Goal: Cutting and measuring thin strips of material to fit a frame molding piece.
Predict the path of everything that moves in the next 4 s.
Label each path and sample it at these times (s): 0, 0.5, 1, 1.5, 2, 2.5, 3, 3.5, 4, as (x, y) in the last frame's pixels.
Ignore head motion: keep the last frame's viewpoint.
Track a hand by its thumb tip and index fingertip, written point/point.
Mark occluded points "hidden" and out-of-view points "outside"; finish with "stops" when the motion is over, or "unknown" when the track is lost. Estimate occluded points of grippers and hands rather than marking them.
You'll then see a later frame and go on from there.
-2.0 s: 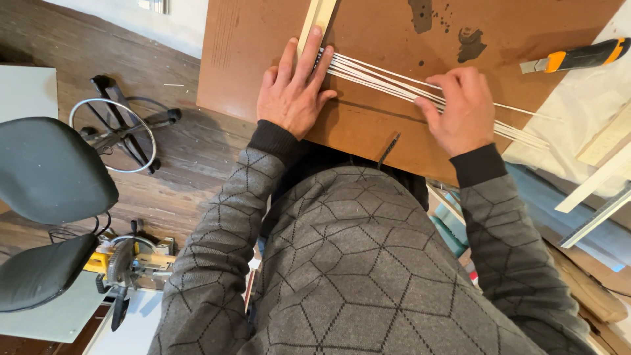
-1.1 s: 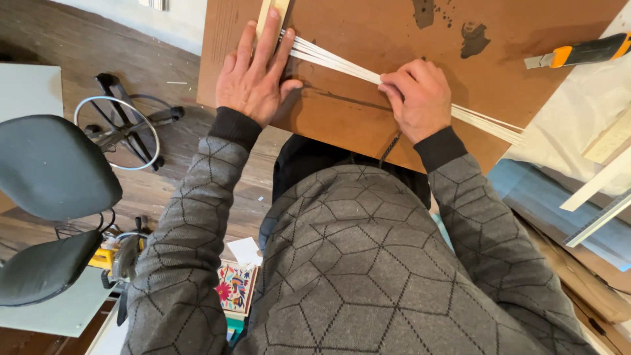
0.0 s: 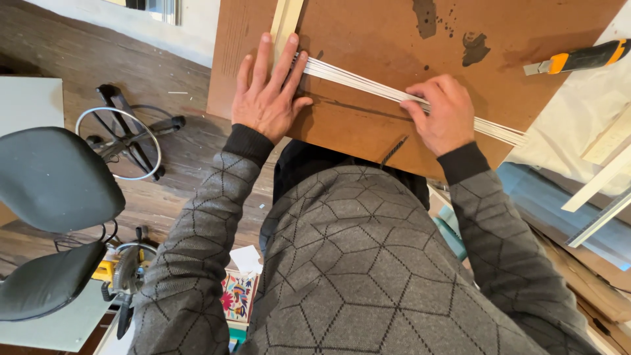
bundle of thin white strips: (412, 100) (404, 99) (398, 99) (399, 101) (400, 102) (401, 101) (399, 101) (404, 98) (405, 99)
pale wooden frame molding piece: (284, 34) (270, 39) stops
left hand: (311, 99)/(302, 53) (327, 118)/(311, 60) stops
right hand: (404, 102)/(412, 95) (415, 111)/(426, 100) (401, 113)/(411, 100) (338, 140)/(347, 89) (340, 133)/(357, 88) (327, 133)/(354, 80) (389, 148)/(426, 106) (335, 136)/(359, 81) (422, 145)/(466, 109)

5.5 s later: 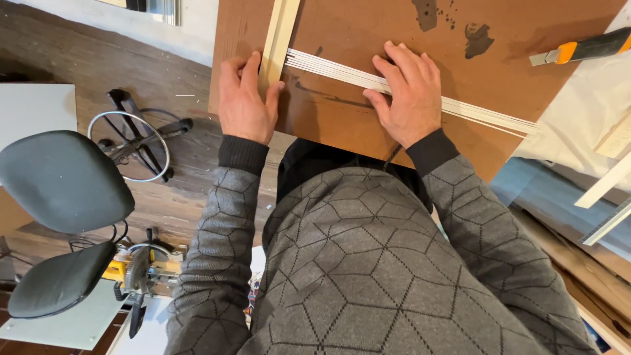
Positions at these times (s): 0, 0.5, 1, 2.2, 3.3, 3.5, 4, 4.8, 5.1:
bundle of thin white strips: (410, 94) (410, 92) (416, 93) (414, 99) (417, 92) (417, 92) (428, 89) (407, 102) (409, 101)
pale wooden frame molding piece: (278, 37) (279, 37) (288, 39) (285, 41) (391, 31) (439, 51) (288, 37) (275, 41) (275, 40)
left hand: (277, 84)/(254, 54) (279, 84)/(259, 55) (288, 88)/(268, 59) (285, 90)/(266, 62) (380, 146)/(386, 115) (344, 102)/(342, 66) (268, 82)/(251, 45) (253, 89)/(257, 63) (253, 87)/(256, 61)
right hand: (368, 94)/(379, 59) (383, 98)/(394, 67) (383, 99)/(391, 72) (316, 109)/(309, 61) (385, 55)/(396, 13) (384, 78)/(365, 48) (380, 89)/(379, 67) (346, 103)/(345, 80) (318, 113)/(328, 72)

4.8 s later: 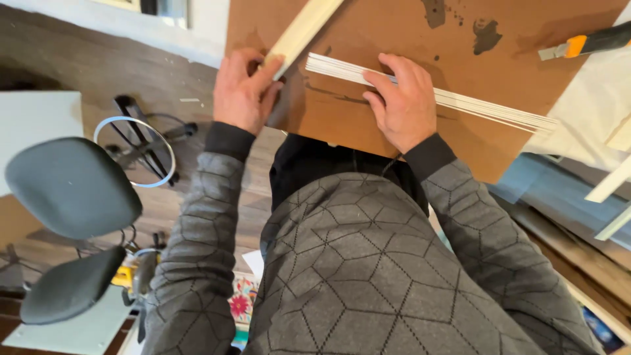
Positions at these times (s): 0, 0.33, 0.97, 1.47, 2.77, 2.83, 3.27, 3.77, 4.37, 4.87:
pale wooden frame molding piece: (298, 37) (296, 36) (330, 17) (406, 46) (439, 27) (439, 26) (437, 31) (432, 33) (391, 127) (388, 124)
blue pen with red cap: hidden hidden hidden hidden hidden hidden hidden outside (434, 148) (449, 141)
left hand: (275, 87)/(281, 60) (275, 85)/(279, 58) (282, 62)/(293, 39) (366, 54)/(375, 36) (394, 31)/(402, 18) (394, 30)/(402, 17) (390, 34)/(399, 25) (384, 46)/(390, 31) (356, 136)/(362, 121) (353, 133)/(361, 116)
right hand: (368, 98)/(369, 74) (340, 109)/(351, 66) (361, 97)/(387, 55) (435, 73)/(445, 49) outside outside unknown

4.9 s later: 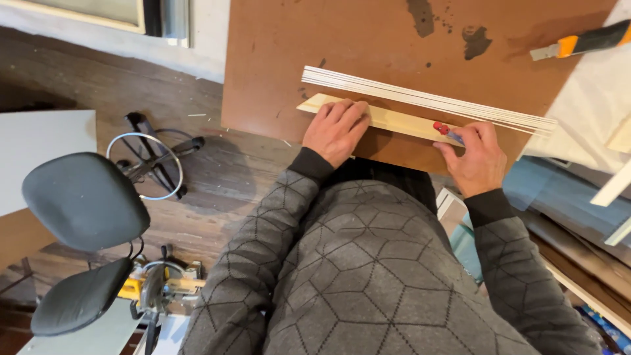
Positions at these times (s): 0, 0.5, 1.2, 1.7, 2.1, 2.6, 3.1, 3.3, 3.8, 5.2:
pale wooden frame molding piece: (392, 120) (393, 118) (387, 119) (390, 118) (389, 118) (422, 98) outside outside outside hidden
blue pen with red cap: (454, 135) (505, 117) (318, 67) (316, 71) (395, 38) (468, 99) outside (513, 3) (546, 140) (450, 117)
large brown work board: (409, 51) (409, 51) (409, 51) (409, 51) (409, 51) (409, 51) (409, 51) (409, 51) (414, 14) (408, 54)
left hand: (359, 130)/(366, 114) (359, 130)/(365, 110) (365, 133)/(367, 119) (365, 132)/(366, 119) (364, 128)/(367, 107) (387, 112)/(389, 95) (254, 51)/(238, 25) (252, 111)/(204, 79) (246, 120)/(216, 77) (362, 125)/(344, 67)
right hand: (436, 144)/(453, 135) (476, 119)/(476, 123) (304, 71)/(315, 74) (305, 74)/(314, 71) (372, 39)/(364, 40) (442, 119)/(448, 103) outside (467, 31)/(488, 6) (503, 144)/(522, 138) (423, 132)/(436, 101)

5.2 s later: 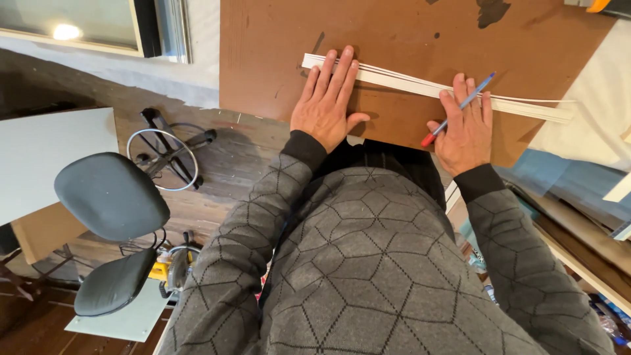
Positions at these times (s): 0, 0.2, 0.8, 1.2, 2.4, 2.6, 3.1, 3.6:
blue pen with red cap: (459, 108) (449, 118) (440, 120) (463, 98) hidden hidden hidden hidden
left hand: (369, 118)/(352, 60) (368, 128)/(351, 73) (368, 128)/(346, 74) (364, 128)/(344, 75) (353, 125)/(337, 77) (324, 102)/(297, 69) (302, 87)/(302, 70) (297, 89)/(307, 69)
right hand: (431, 124)/(445, 93) (429, 132)/(442, 101) (426, 133)/(438, 103) (453, 108)/(460, 87) (402, 118)/(400, 90) (400, 119)/(399, 91) (395, 115)/(395, 90) (394, 115)/(393, 88)

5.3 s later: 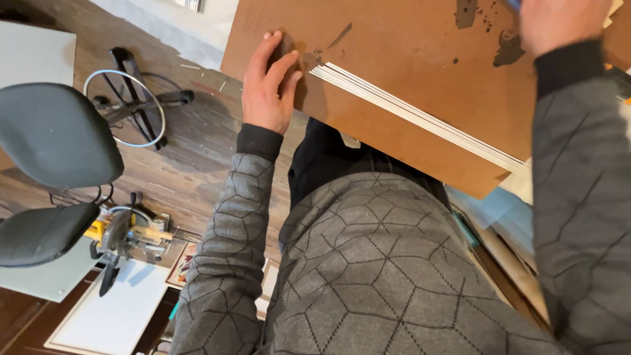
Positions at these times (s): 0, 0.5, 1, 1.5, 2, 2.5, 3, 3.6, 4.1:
bundle of thin white strips: (424, 119) (424, 119) (428, 122) (438, 128) stops
pale wooden frame molding piece: hidden (328, 25) (351, 34) (367, 48) (363, 49) stops
left hand: (296, 75)/(295, 55) (306, 72)/(304, 41) (301, 79)/(311, 57) (301, 83)/(315, 63) stops

